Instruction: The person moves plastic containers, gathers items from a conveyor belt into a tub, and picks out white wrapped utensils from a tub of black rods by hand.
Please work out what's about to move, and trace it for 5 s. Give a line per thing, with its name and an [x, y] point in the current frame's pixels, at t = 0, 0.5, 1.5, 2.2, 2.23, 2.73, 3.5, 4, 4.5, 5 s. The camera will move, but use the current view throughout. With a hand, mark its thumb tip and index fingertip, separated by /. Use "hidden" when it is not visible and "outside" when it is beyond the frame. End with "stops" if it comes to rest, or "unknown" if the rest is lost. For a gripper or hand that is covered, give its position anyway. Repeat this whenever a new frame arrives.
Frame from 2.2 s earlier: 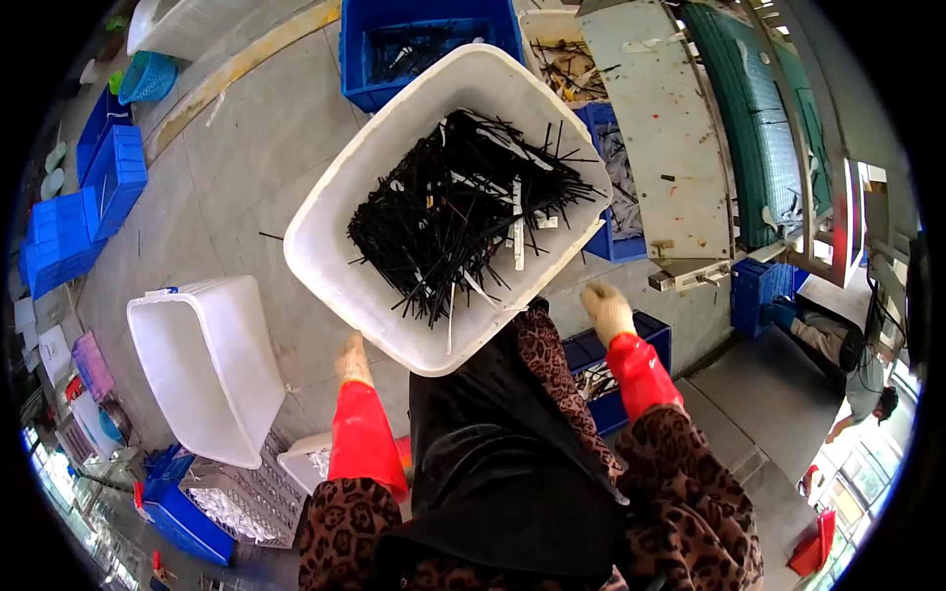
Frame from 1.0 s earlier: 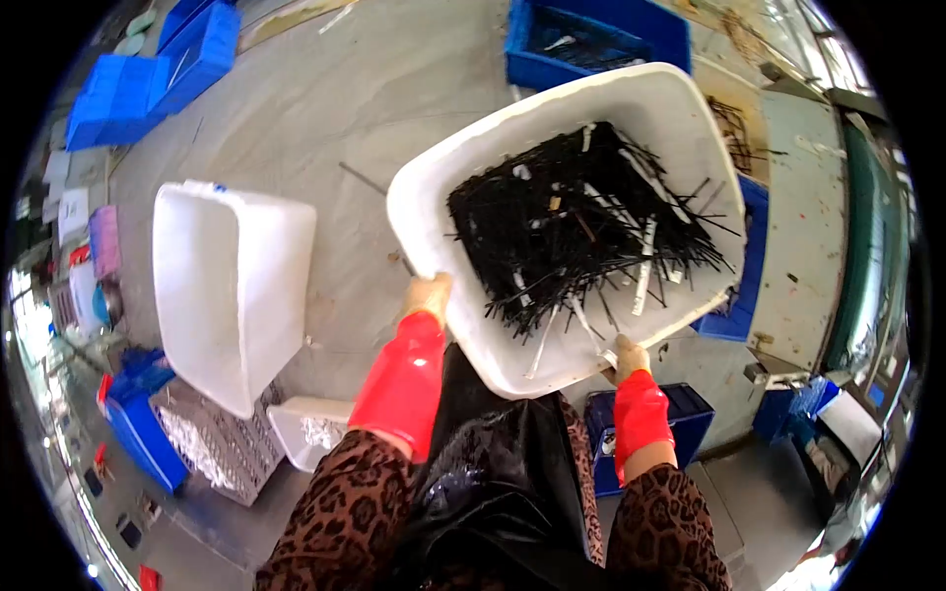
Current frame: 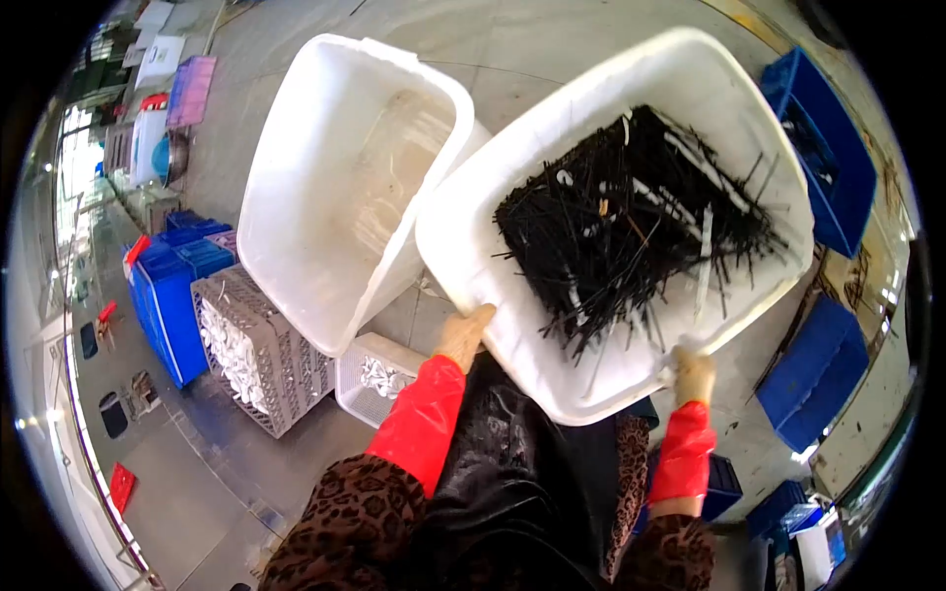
white tub of black chopsticks: [621, 229] [607, 129] [593, 44] stops
white tub, mostly empty: [355, 189] [334, 203] [609, 475] [746, 411] [751, 408] [756, 407] [752, 391] [753, 384] [758, 373] [758, 373]
left hand: [484, 308]/[484, 313] [374, 289]/[348, 272] [559, 569]/[562, 554] [699, 550]/[712, 530] [701, 548]/[713, 528] [721, 468]/[709, 448] [689, 465]/[677, 459] [706, 474]/[694, 467] [659, 493]/[647, 486] [610, 524]/[605, 527]
right hand: [678, 358]/[675, 361] [681, 264]/[693, 246] [623, 508]/[625, 493] [739, 501]/[752, 492] [740, 500]/[753, 491] [714, 510]/[716, 507] [740, 505]/[728, 502] [738, 501]/[725, 500] [697, 515]/[706, 512] [641, 564]/[648, 557]

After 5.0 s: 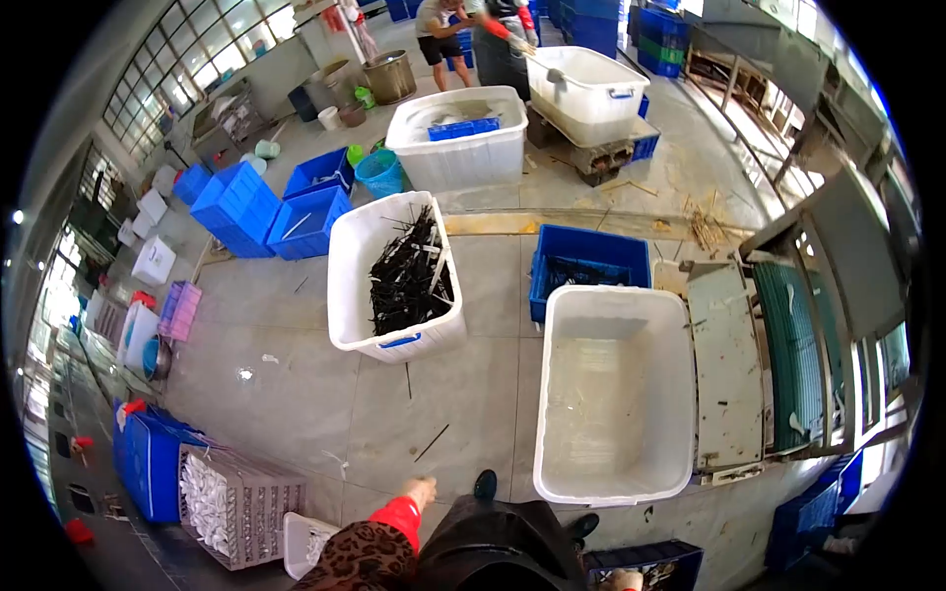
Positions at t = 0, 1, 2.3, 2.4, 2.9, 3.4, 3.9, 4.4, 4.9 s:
white paper wrapper strip: hidden hidden [724, 272] [727, 271] [675, 217] [598, 181] [545, 101] [560, 114] [577, 125]
left hand: [435, 479]/[437, 487] [383, 371]/[384, 379] [535, 234]/[529, 243] [536, 233]/[530, 242] [508, 215]/[504, 227] [430, 218]/[433, 222] [429, 165]/[429, 164] [408, 181]/[411, 183] [450, 125]/[448, 129]
right hand: [620, 583]/[625, 574] [600, 414]/[599, 423] [715, 279]/[712, 283] [719, 275]/[720, 286] [666, 227]/[663, 232] [607, 179]/[609, 182] [538, 92]/[541, 96] [556, 93]/[563, 95] [574, 114]/[577, 120]

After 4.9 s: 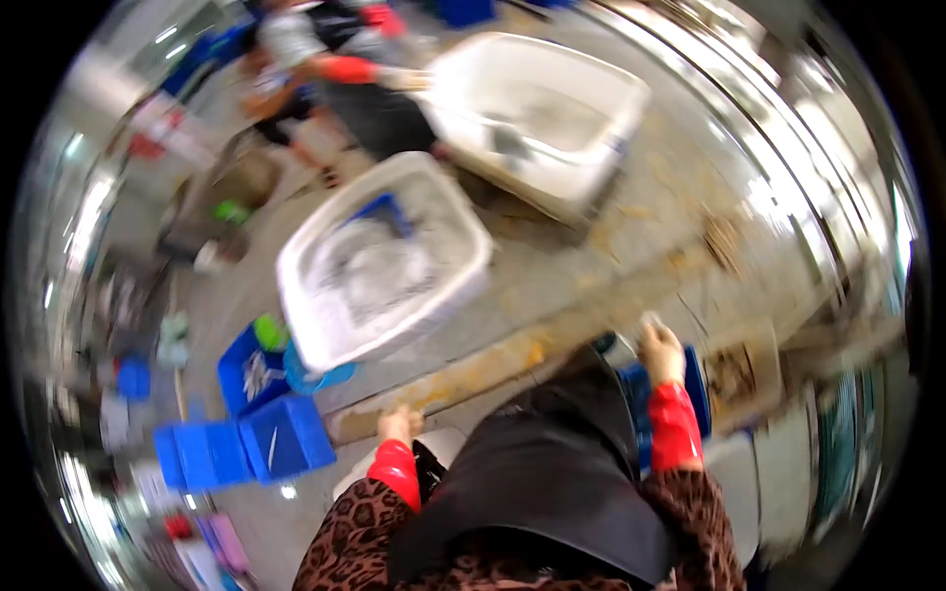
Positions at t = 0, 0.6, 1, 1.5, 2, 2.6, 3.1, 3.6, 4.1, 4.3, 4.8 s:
white paper wrapper strip: [639, 328] [695, 288] hidden hidden hidden hidden hidden hidden hidden hidden hidden
blue crate of white wrappers: hidden [811, 403] [811, 403] [811, 403] [811, 403] [811, 403] [781, 396] [777, 401] [782, 379] stops
left hand: [407, 411]/[409, 416] [625, 225]/[615, 231] [693, 208]/[690, 212] [744, 198]/[739, 199] [755, 199]/[750, 201] [751, 271]/[747, 277] [749, 299]/[744, 303] [753, 303]/[746, 308] [750, 306]/[744, 310] [748, 307]/[741, 311] [744, 315]/[735, 310]
right hand: [645, 335]/[644, 336] [720, 360]/[718, 357] [726, 375]/[720, 376] [771, 332]/[763, 336] [777, 331]/[769, 334] [753, 363]/[751, 371] [758, 407]/[760, 415] [748, 422]/[746, 429] [749, 405]/[749, 410] [737, 371]/[736, 377] [708, 363]/[703, 373]

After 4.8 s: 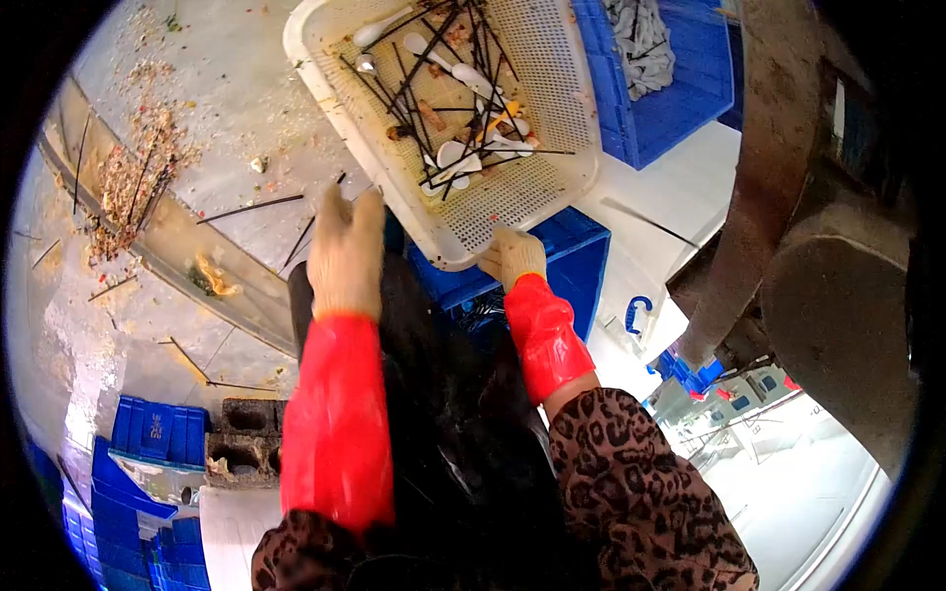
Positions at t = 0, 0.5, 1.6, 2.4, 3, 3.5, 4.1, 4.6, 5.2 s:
cream perforated basket with utensils: [448, 106] [445, 115] [635, 292] stops
left hand: [367, 209]/[335, 204] [390, 172]/[378, 188] outside [608, 564]/[583, 547] [681, 508]/[667, 498] [650, 503]/[638, 504] [639, 479]/[625, 475] [697, 428]/[690, 425] [693, 400]/[686, 400]
right hand: [479, 249]/[489, 235] [481, 254]/[489, 247] [589, 497]/[575, 491] [527, 565]/[519, 558] [481, 533]/[470, 526] [589, 503]/[578, 498] [639, 487]/[631, 488] [716, 413]/[713, 404] [759, 325]/[754, 323]

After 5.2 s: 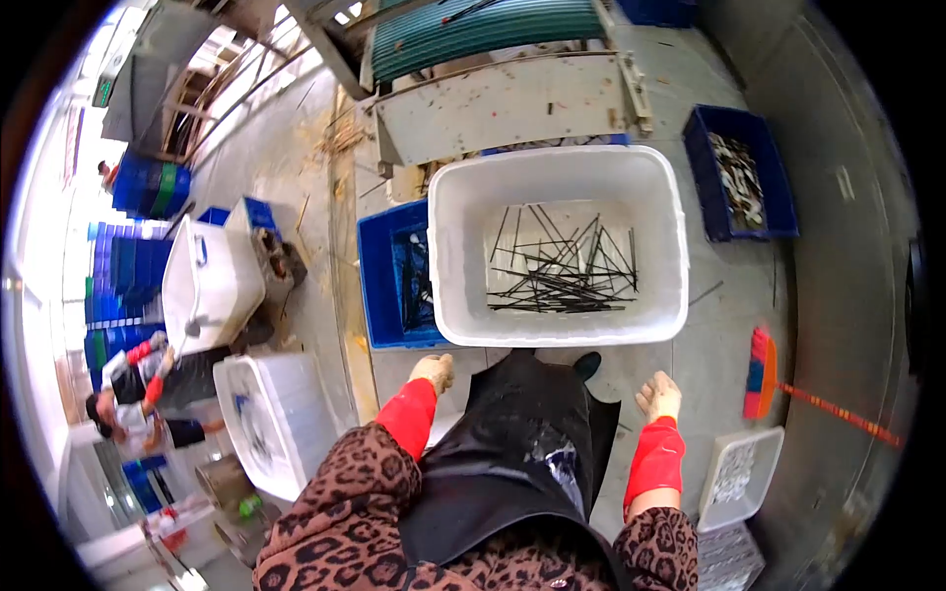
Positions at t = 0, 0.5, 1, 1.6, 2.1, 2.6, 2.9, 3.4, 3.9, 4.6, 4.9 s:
white tub of black chopsticks: [440, 428] [440, 428] [440, 428] [440, 428] [440, 428] [440, 428] [440, 428] [440, 428] [440, 428] [439, 512] [463, 481]
white tub, mostly empty: [559, 247] [552, 256] [542, 255] [531, 256] stops
left hand: [451, 361]/[452, 373] [480, 335]/[487, 348] [478, 341]/[489, 351] [479, 470]/[490, 466] [574, 559]/[579, 556] outside/[520, 589] [533, 585]/[537, 575] [511, 590]/[514, 581] outside/[495, 589] [526, 537]/[538, 525] [558, 523]/[550, 515]
right hand: [658, 380]/[655, 382] [662, 332]/[661, 335] [669, 320]/[667, 324] [639, 379]/[645, 385] [611, 407]/[622, 414] [491, 499]/[501, 499] [479, 500]/[481, 503] [434, 491]/[438, 492] [454, 433]/[454, 425] [445, 475]/[451, 459] [473, 458]/[468, 442]

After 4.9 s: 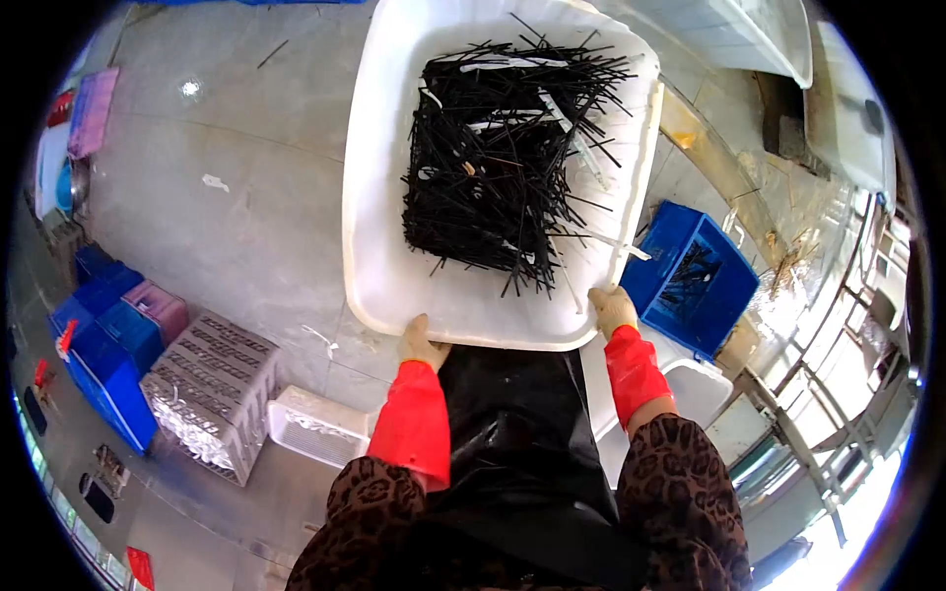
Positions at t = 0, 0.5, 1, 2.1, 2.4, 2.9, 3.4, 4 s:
white tub of black chopsticks: [498, 170] [350, 151] [354, 156] [338, 175] [309, 176] [299, 159] [281, 76] [294, 44]
left hand: [427, 365]/[433, 343] [208, 265]/[215, 263] [201, 248]/[201, 261] [199, 263]/[208, 263] [204, 301]/[208, 296] [196, 302]/[200, 302] [111, 179]/[119, 179] [140, 85]/[136, 94]
right hand: [589, 305]/[602, 298] [326, 316]/[334, 311] [484, 97]/[523, 78] [484, 104]/[484, 98] [400, 83]/[430, 75] [405, 69]/[431, 51] [417, 13]/[438, 7] [394, 5]/[433, 17]

